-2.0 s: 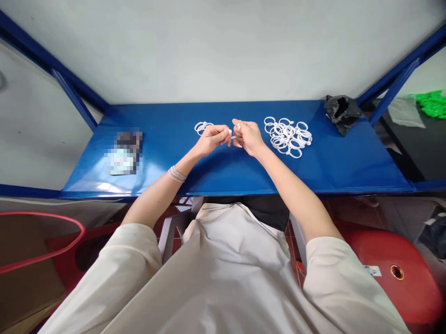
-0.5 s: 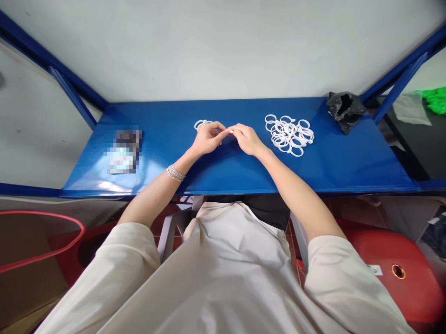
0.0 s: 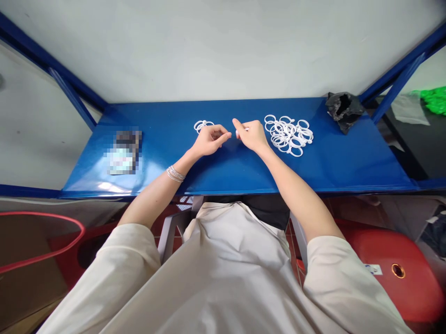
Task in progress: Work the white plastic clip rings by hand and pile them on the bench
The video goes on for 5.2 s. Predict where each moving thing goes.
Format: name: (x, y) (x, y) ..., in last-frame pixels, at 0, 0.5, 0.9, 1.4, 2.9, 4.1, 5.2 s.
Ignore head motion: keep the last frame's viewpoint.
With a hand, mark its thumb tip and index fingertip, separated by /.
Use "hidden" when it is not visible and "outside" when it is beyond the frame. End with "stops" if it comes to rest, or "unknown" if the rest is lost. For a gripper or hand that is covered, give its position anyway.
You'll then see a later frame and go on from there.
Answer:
white plastic clip ring: (238, 134) (247, 128) (233, 133) (210, 120) hidden hidden hidden
white plastic clip ring: (270, 126) (270, 126) (270, 126) (269, 126) (228, 132) (229, 131) (232, 135)
left hand: (234, 135)/(228, 139) (235, 137)/(229, 137) (235, 140)/(230, 137) (211, 129)/(210, 125) (232, 134)/(225, 138) (227, 126)/(227, 138) (234, 135)/(227, 139)
right hand: (227, 115)/(238, 137) (230, 114)/(238, 132) (222, 126)/(224, 134) (256, 121)/(262, 116) (225, 132)/(231, 133) (223, 119)/(232, 126) (225, 125)/(229, 140)

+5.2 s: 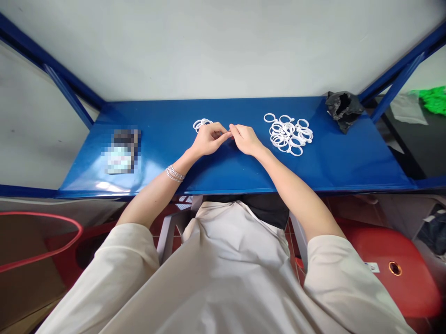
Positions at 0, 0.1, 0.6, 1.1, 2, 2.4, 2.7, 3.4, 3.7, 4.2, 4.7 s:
white plastic clip ring: (231, 134) (233, 135) (242, 131) (235, 136) (210, 125) hidden hidden hidden hidden hidden hidden
white plastic clip ring: (270, 117) (270, 117) (270, 117) (270, 117) (236, 120) (231, 122) (230, 128) (229, 138) (230, 137) (230, 132) (229, 129)
left hand: (233, 134)/(226, 138) (233, 135)/(229, 139) (234, 136)/(230, 138) (235, 139)/(232, 137) (221, 127)/(218, 123) (228, 127)/(222, 126) (231, 128)/(226, 127) (237, 134)/(225, 139) (234, 130)/(224, 139) (232, 128)/(226, 137) (231, 128)/(224, 133)
right hand: (225, 124)/(228, 139) (223, 121)/(232, 141) (230, 115)/(240, 137) (230, 115)/(227, 124) (233, 118)/(234, 116) (229, 118)/(234, 121) (226, 131)/(230, 132) (217, 116)/(235, 135) (224, 113)/(238, 133) (221, 140)/(228, 129) (228, 131)/(226, 134)

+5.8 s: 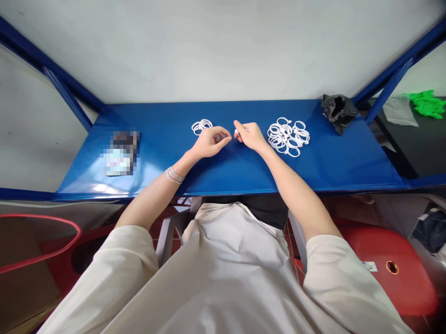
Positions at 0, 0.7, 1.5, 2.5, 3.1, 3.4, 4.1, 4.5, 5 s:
white plastic clip ring: (238, 134) (219, 125) hidden (217, 121) stops
white plastic clip ring: hidden hidden (254, 115) (232, 137) (230, 131) (227, 134) (229, 141) (229, 135) (225, 131)
left hand: (233, 139)/(229, 139) (225, 134)/(218, 132) (218, 131)/(215, 125) (231, 142)/(229, 139) (232, 136)/(229, 137) (232, 135)/(225, 140) (233, 134)/(220, 145) (229, 128)/(224, 141) (225, 121)/(222, 137)
right hand: (229, 117)/(236, 137) (243, 118)/(252, 115) (249, 115)/(248, 109) (229, 133)/(228, 135) (227, 134)/(228, 128) (224, 135)/(230, 135) (217, 117)/(230, 138) (224, 113)/(237, 134) (220, 141)/(224, 125)

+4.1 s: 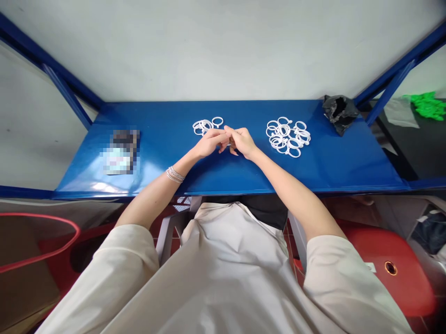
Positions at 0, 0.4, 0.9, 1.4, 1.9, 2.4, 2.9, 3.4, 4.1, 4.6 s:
white plastic clip ring: (229, 141) (230, 135) (226, 131) (228, 129) (236, 135) (242, 131) (237, 134) (229, 132) (206, 127) hidden
white plastic clip ring: hidden hidden hidden hidden hidden hidden hidden hidden (266, 124) (234, 126)
left hand: (234, 134)/(221, 144) (230, 128)/(225, 140) (226, 121)/(223, 136) (229, 126)/(221, 130) (234, 139)/(225, 140) (234, 138)/(228, 140) (234, 139)/(227, 139) (229, 132)/(220, 134) (207, 129)/(205, 126) (229, 138)/(226, 130)
right hand: (218, 117)/(231, 137) (225, 113)/(238, 134) (220, 141)/(225, 124) (224, 133)/(225, 132) (220, 128)/(234, 143) (224, 123)/(240, 141) (221, 125)/(234, 142) (231, 121)/(232, 127) (266, 116)/(265, 123) (229, 125)/(237, 127)

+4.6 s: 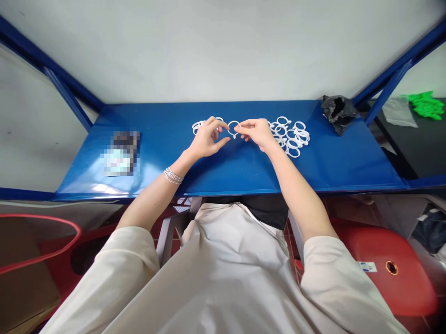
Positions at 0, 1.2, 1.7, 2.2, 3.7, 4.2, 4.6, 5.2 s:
white plastic clip ring: (233, 127) (229, 140) (229, 139) (229, 133) (232, 136) (242, 133) (228, 136) (222, 130)
white plastic clip ring: hidden (265, 126) (265, 126) (265, 126) (265, 126) (265, 126) (265, 126) (253, 125)
left hand: (228, 139)/(226, 131) (235, 140)/(225, 146) (233, 135)/(220, 146) (230, 131)/(225, 132) (230, 135)/(227, 134) (231, 132)/(225, 137) (229, 134)/(226, 136) (221, 128)/(215, 129)
right hand: (229, 126)/(236, 127) (219, 125)/(232, 144) (217, 125)/(235, 140) (219, 135)/(231, 140) (218, 132)/(229, 143) (229, 124)/(236, 140) (221, 132)/(228, 144) (241, 125)/(250, 119)

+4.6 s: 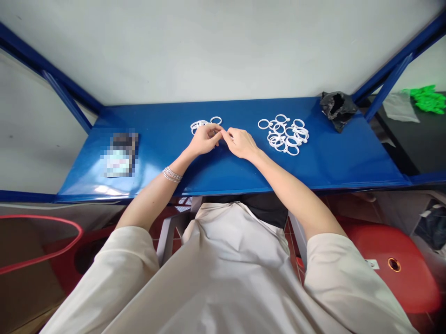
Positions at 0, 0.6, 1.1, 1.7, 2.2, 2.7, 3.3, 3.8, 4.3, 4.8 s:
white plastic clip ring: (226, 135) (220, 129) (216, 131) hidden hidden hidden hidden hidden hidden hidden
white plastic clip ring: (263, 123) (251, 123) (241, 122) (225, 127) (226, 135) (229, 136) (226, 128) (225, 131) (226, 132) (228, 134)
left hand: (227, 133)/(224, 135) (219, 127)/(213, 128) (209, 130)/(210, 127) (223, 127)/(218, 126) (229, 134)/(224, 138) (233, 136)/(226, 144) (229, 131)/(224, 136) (226, 126)/(220, 130) (226, 128)/(220, 132) (228, 134)/(221, 137)
right hand: (218, 131)/(226, 143) (239, 123)/(248, 117) (235, 125)/(237, 122) (221, 127)/(226, 132) (223, 127)/(229, 135) (221, 111)/(235, 131) (222, 121)/(226, 124) (220, 141)/(223, 129) (221, 140)/(225, 133) (225, 137)/(228, 141)

